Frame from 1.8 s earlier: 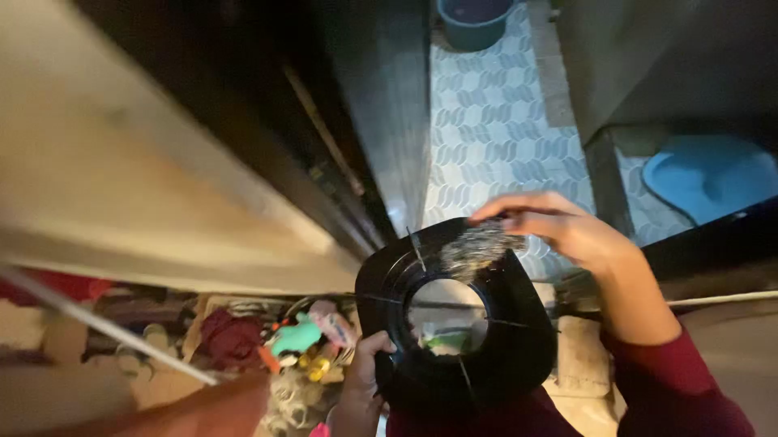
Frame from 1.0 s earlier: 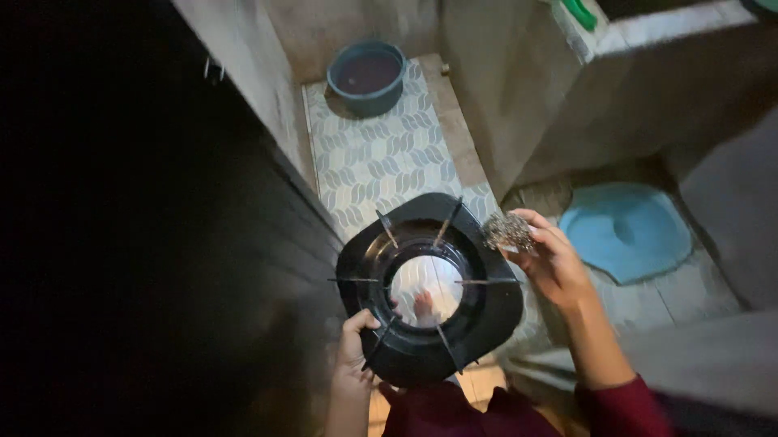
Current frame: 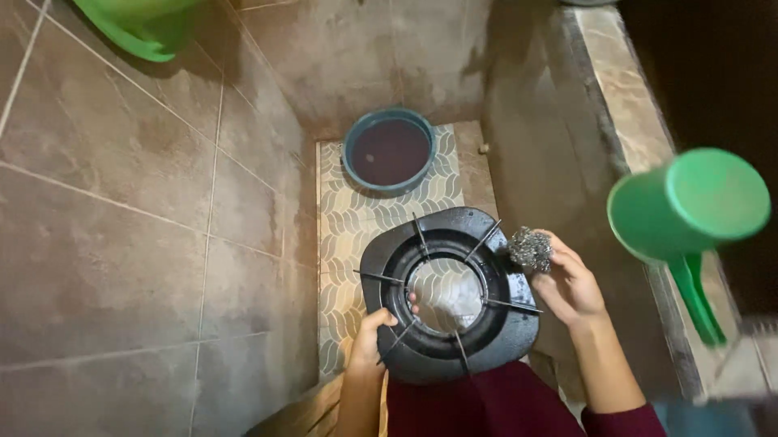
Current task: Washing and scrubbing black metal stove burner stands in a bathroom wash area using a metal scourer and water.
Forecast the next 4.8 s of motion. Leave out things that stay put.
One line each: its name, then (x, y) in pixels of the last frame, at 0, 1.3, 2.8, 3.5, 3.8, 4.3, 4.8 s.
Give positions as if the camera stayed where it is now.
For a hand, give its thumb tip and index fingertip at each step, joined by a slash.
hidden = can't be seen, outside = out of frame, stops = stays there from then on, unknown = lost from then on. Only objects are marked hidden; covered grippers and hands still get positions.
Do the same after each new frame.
black metal burner stand: (447, 295) (365, 45) (312, 61) (311, 62) (309, 52) (316, 83) (318, 72)
steel wool scourer: (529, 250) outside (381, 5) outside outside (372, 33) (366, 19)
left hand: (391, 319)/(413, 299) (324, 61)/(339, 49) (292, 75)/(295, 72) (292, 74)/(292, 72) (292, 65)/(293, 60) (299, 94)/(310, 98) (301, 80)/(303, 79)
right hand: (552, 255)/(533, 236) outside outside outside outside (372, 26)/(371, 31) (372, 18)/(363, 20)

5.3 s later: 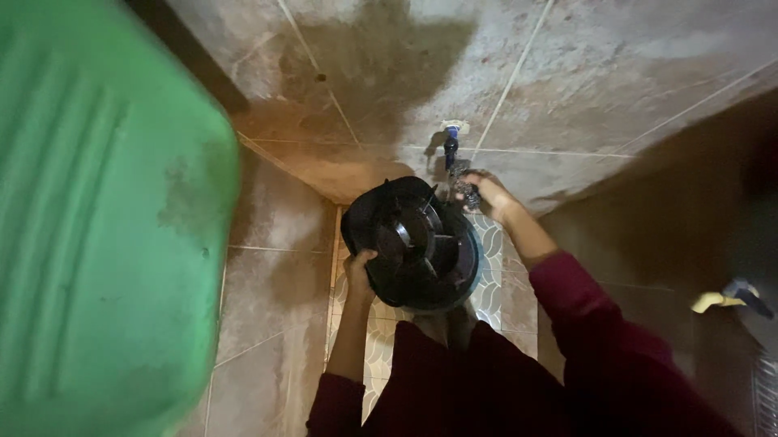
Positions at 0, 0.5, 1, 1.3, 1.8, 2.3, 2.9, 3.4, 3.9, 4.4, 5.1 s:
black metal burner stand: (396, 240) (394, 243) (390, 252) (410, 260) (489, 306) (573, 407) outside outside outside outside outside
steel wool scourer: (464, 188) (457, 151) (478, 145) (521, 218) outside outside stops
left hand: (372, 251)/(373, 243) (370, 253)/(373, 244) (368, 266)/(366, 261) (381, 266)/(384, 268) (442, 298)/(459, 296) (509, 397)/(530, 371) outside outside outside outside outside
right hand: (462, 177)/(456, 178) (445, 163)/(457, 143) (482, 158)/(485, 128) (510, 231)/(524, 210) outside outside outside outside outside outside outside

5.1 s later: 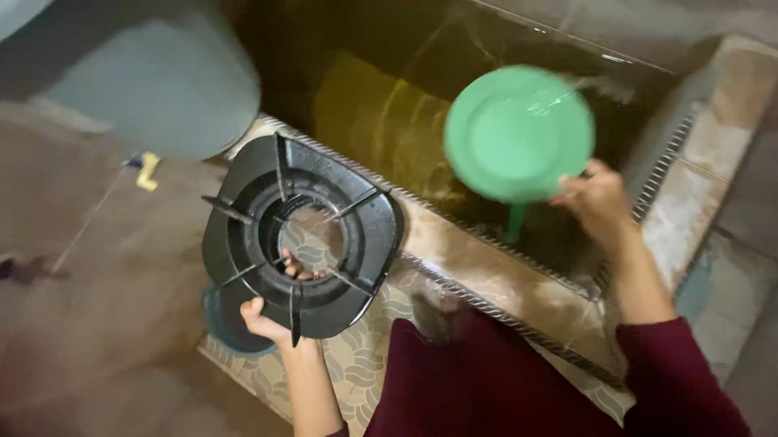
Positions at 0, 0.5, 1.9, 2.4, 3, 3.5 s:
black metal burner stand: (303, 235) (292, 237) (367, 218) (371, 202) (361, 186) (309, 212)
black metal burner stand: hidden hidden (367, 226) (361, 223) (354, 216) (354, 216)
green plastic plate: (519, 134) (392, 208) (364, 217) stops
left hand: (255, 304)/(286, 253) (242, 302)/(255, 257) (287, 254)/(314, 242) (286, 252)/(314, 231) (276, 270)/(280, 263) (249, 266)/(265, 238)
right hand: (561, 178)/(557, 172) (438, 220)/(453, 205) (425, 191)/(424, 196) (431, 176)/(427, 179) (428, 159)/(419, 162) (441, 123)/(436, 115)

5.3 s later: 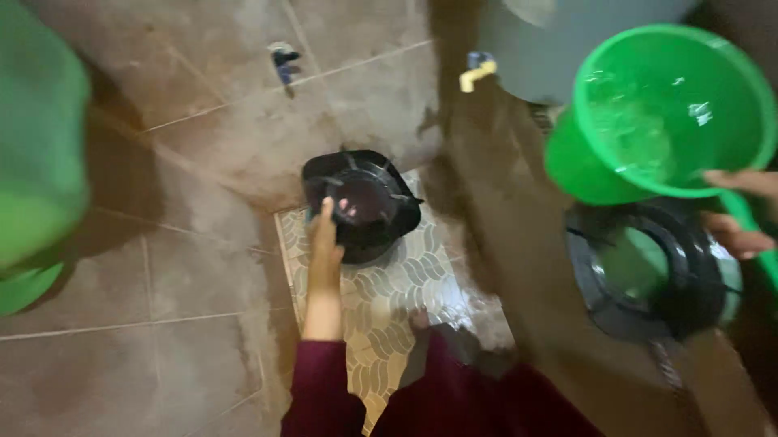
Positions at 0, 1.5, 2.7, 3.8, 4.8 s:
black metal burner stand: (361, 204) (306, 160) (306, 191) (313, 179) (364, 175)
green plastic water dipper: (663, 115) (331, 115) (294, 100) (284, 96) outside
left hand: (327, 199)/(339, 198) (301, 174)/(297, 165) (298, 145)/(291, 139) (299, 143)/(295, 139) (342, 190)/(344, 181)
right hand: (677, 174)/(679, 194) (347, 133)/(366, 146) (310, 128)/(329, 123) (306, 139)/(328, 126) (740, 385)/(734, 392)

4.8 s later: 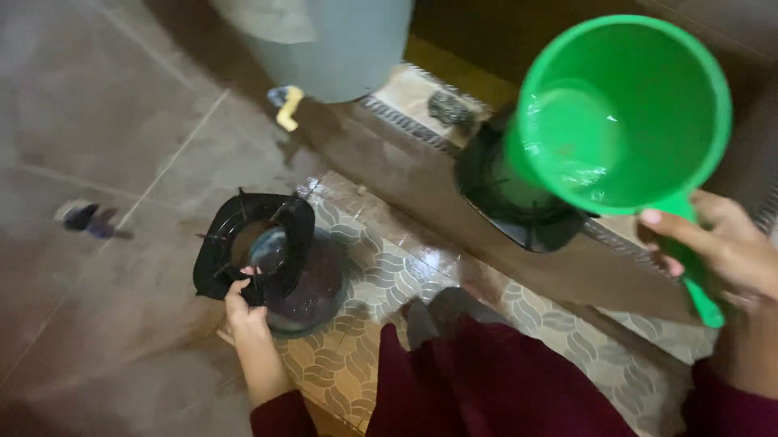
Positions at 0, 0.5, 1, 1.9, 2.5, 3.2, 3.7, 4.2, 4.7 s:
black metal burner stand: (257, 246) (300, 238) (311, 228) (224, 268) (129, 271) (106, 287) (96, 284) (87, 306) (85, 302)
steel wool scourer: (451, 110) (451, 110) (451, 110) (242, 218) outside (3, 317) outside outside outside
green plastic water dipper: (620, 118) (701, 211) (685, 211) hidden hidden hidden hidden hidden hidden
left hand: (247, 277)/(242, 267) (298, 267)/(290, 253) (310, 261)/(302, 247) (212, 298)/(209, 290) (109, 319)/(108, 313) (86, 329)/(84, 324) (79, 325)/(75, 318) (68, 339)/(73, 328) (66, 340)/(76, 349)
right hand: (644, 217)/(643, 222) (700, 279)/(695, 284) (633, 146)/(660, 115) (251, 232)/(216, 208) (12, 331)/outside (1, 309)/outside outside outside outside

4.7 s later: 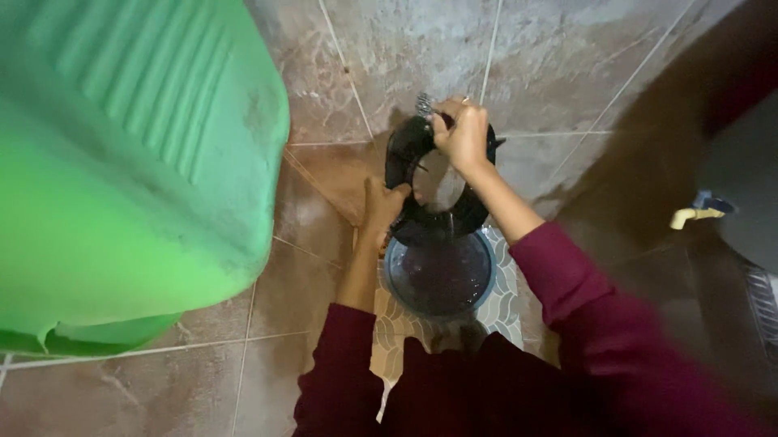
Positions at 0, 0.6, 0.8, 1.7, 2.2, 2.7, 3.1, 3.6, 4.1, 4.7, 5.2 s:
black metal burner stand: (439, 180) (439, 175) (440, 171) (462, 172) (460, 181) (457, 169) (478, 171) (468, 180) (466, 181) (454, 182) (441, 185)
steel wool scourer: (427, 107) (403, 129) (415, 116) (410, 130) (433, 118) (420, 145) (518, 123) (475, 120) (439, 126) (472, 118) (436, 127)
left hand: (407, 187)/(402, 196) (403, 184)/(406, 184) (405, 186)/(408, 184) (422, 186)/(426, 180) (423, 190)/(429, 185) (421, 186)/(428, 180) (439, 179)/(448, 176) (441, 181)/(448, 176) (436, 183)/(442, 181) (436, 184)/(441, 184) (426, 187)/(426, 187)
right hand: (430, 121)/(431, 115) (420, 136)/(415, 129) (421, 135)/(413, 125) (437, 146)/(423, 129) (447, 137)/(434, 118) (446, 163)/(433, 147) (520, 124)/(523, 108) (474, 137)/(476, 121) (451, 133)/(452, 125) (470, 130)/(476, 124) (446, 136)/(451, 131)

